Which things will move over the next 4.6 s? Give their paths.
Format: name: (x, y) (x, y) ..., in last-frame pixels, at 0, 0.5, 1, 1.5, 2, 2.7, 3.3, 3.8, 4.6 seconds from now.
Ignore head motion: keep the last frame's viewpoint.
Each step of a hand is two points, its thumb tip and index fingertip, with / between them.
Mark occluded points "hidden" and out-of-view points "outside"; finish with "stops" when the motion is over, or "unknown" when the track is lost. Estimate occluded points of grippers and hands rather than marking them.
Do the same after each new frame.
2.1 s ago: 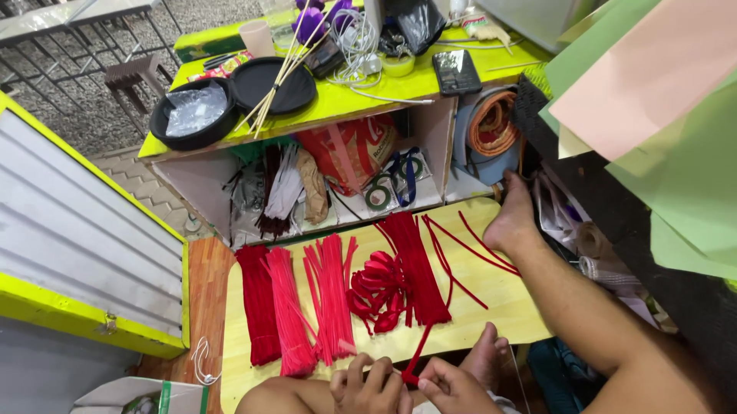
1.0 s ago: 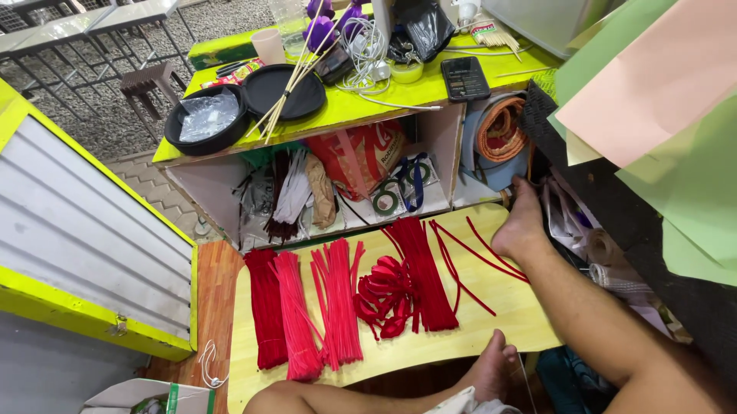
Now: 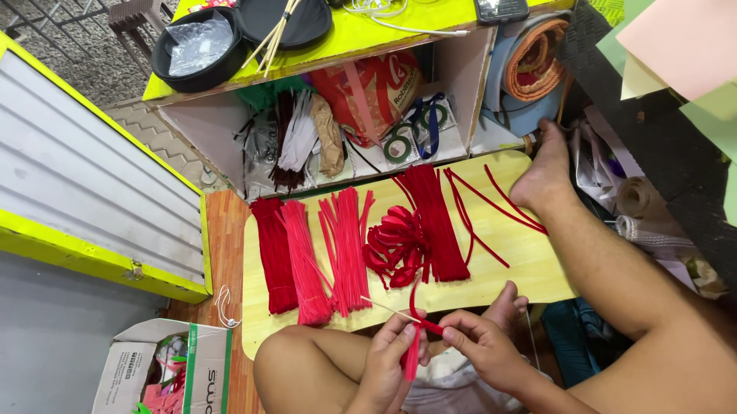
red and pink pipe cleaner bunch: (417, 329) (430, 334) (433, 338) (442, 365) (429, 369) (439, 337) (445, 360) (448, 363) (442, 355)
wooden skewer: (400, 314) (413, 319) (420, 324) (413, 377) (419, 369) (421, 330) (450, 357) (448, 359) (421, 352)
left hand: (415, 325)/(422, 317) (432, 336)/(428, 333) (429, 340)/(429, 335) (400, 343)/(399, 339) (409, 338)/(412, 335) (417, 360)/(420, 359) (422, 375)/(423, 371) (425, 381)/(427, 370) (432, 366)/(424, 373)

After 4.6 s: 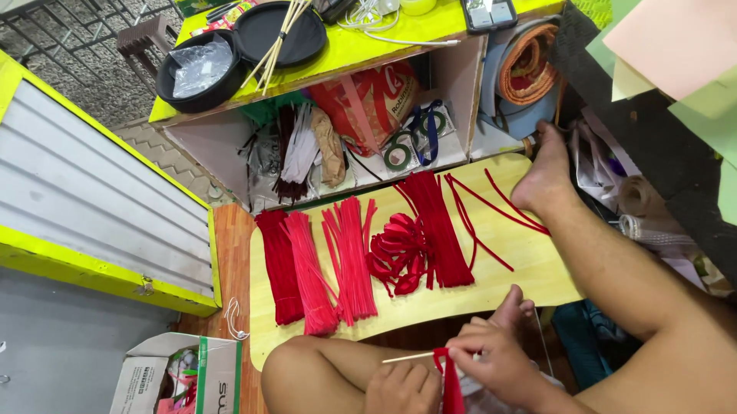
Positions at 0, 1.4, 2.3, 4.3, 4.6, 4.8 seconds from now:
red and pink pipe cleaner bunch: (444, 358) (437, 372) (440, 348) (450, 362) (441, 350) (436, 343)
wooden skewer: (425, 355) (442, 367) (417, 341) (480, 345) (482, 335) (483, 329)
left hand: (435, 369)/(429, 376) (428, 377)/(414, 380) (379, 330)/(391, 331) (425, 346)/(411, 350) (513, 354)/(498, 362) (520, 280)/(522, 309)
right hand: (533, 118)/(516, 122) (530, 116)/(513, 120) (529, 120)/(512, 124) (559, 112)/(535, 121) (551, 107)/(523, 132) (546, 114)/(525, 122)

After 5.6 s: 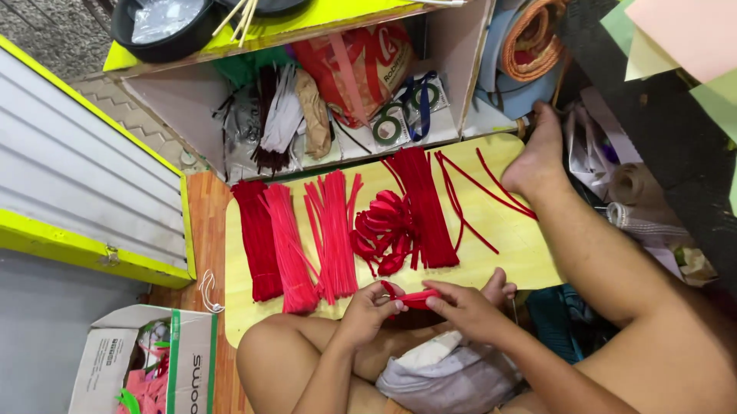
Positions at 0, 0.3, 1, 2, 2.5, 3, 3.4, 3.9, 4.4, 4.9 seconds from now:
red and pink pipe cleaner bunch: (402, 297) (402, 297) (416, 311) (405, 306) (419, 311) (432, 299) (458, 274) (428, 303) (412, 307) (415, 301)
left hand: (402, 304)/(400, 294) (400, 297)/(399, 283) (416, 310)/(420, 308) (401, 306)/(407, 301) (417, 313)/(418, 307) (412, 308)/(414, 311) (405, 311)/(404, 325) (417, 304)/(419, 293) (409, 305)/(411, 305) (410, 304)/(408, 290)

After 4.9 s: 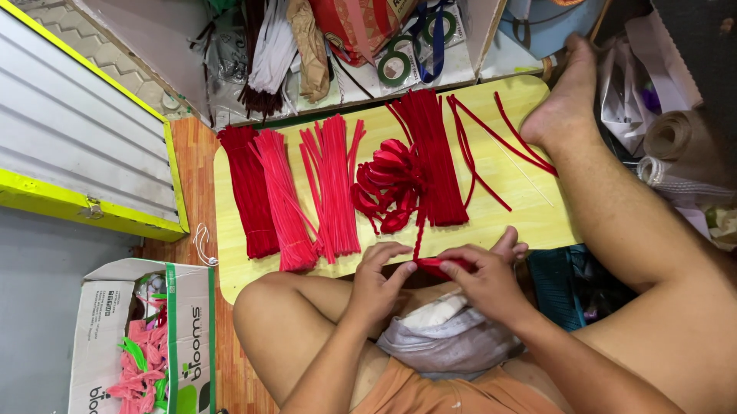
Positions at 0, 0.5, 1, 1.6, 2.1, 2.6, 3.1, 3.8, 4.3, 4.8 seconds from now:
red and pink pipe cleaner bunch: (420, 262) (413, 264) (409, 261) (410, 263) (400, 255) (417, 266) (408, 258) (412, 263) (417, 266) (417, 266)
left hand: (413, 264)/(412, 250) (410, 265)/(412, 269) (410, 264)/(409, 269) (412, 265)/(413, 267) (398, 255)/(403, 259) (417, 267)/(422, 275) (404, 258)/(406, 262) (412, 263)/(407, 277) (420, 267)/(412, 278) (424, 270)/(419, 270)

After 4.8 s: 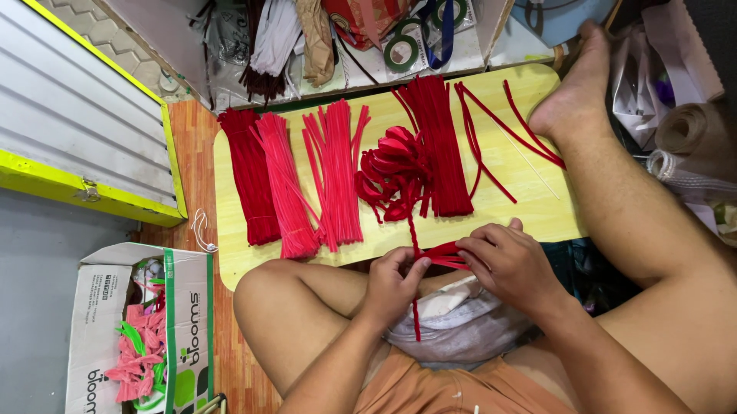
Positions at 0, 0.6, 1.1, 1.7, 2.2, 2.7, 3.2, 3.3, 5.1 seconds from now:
red and pink pipe cleaner bunch: (421, 256) (421, 253) (420, 252) (433, 241) (445, 246) (441, 253) (456, 255) (455, 255) (476, 193)
left hand: (427, 260)/(422, 261) (423, 253)/(414, 262) (423, 254)/(421, 256) (436, 242)/(434, 234) (448, 250)/(441, 242) (428, 254)/(431, 244) (456, 263)/(441, 261) (452, 260)/(437, 262) (469, 195)/(469, 197)
right hand: (578, 18)/(545, 21) (580, 20)/(559, 26) (586, 13)/(556, 18) (599, 13)/(564, 16) (639, 5)/(591, 37) (646, 6)/(591, 25) (635, 6)/(588, 18) (635, 6)/(588, 17) (691, 13)/(617, 39)

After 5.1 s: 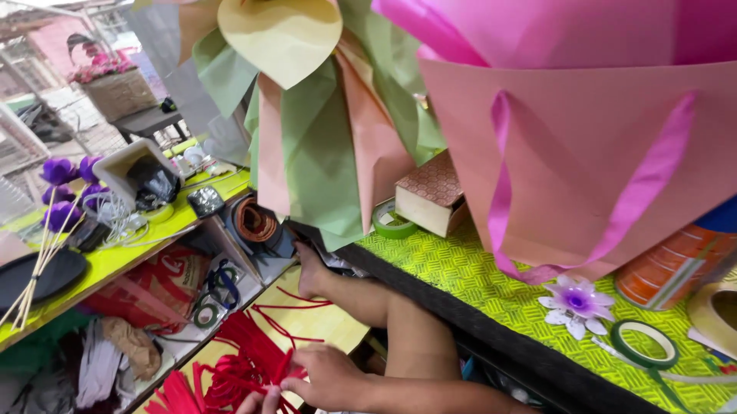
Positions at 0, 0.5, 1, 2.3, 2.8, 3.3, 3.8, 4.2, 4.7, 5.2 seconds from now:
red and pink pipe cleaner bunch: (276, 382) (266, 407) outside outside outside stops
left hand: (274, 387)/(277, 388) (258, 409)/outside outside outside outside outside outside outside outside outside
right hand: (291, 242)/(281, 262) (295, 262)/(280, 276) (267, 266)/(258, 273) (253, 270)/(244, 276) (252, 271)/(244, 277) (251, 272)/(244, 278) (249, 273)/(245, 280) (251, 273)/(246, 280) (248, 274)/(241, 283) (252, 273)/(248, 280)

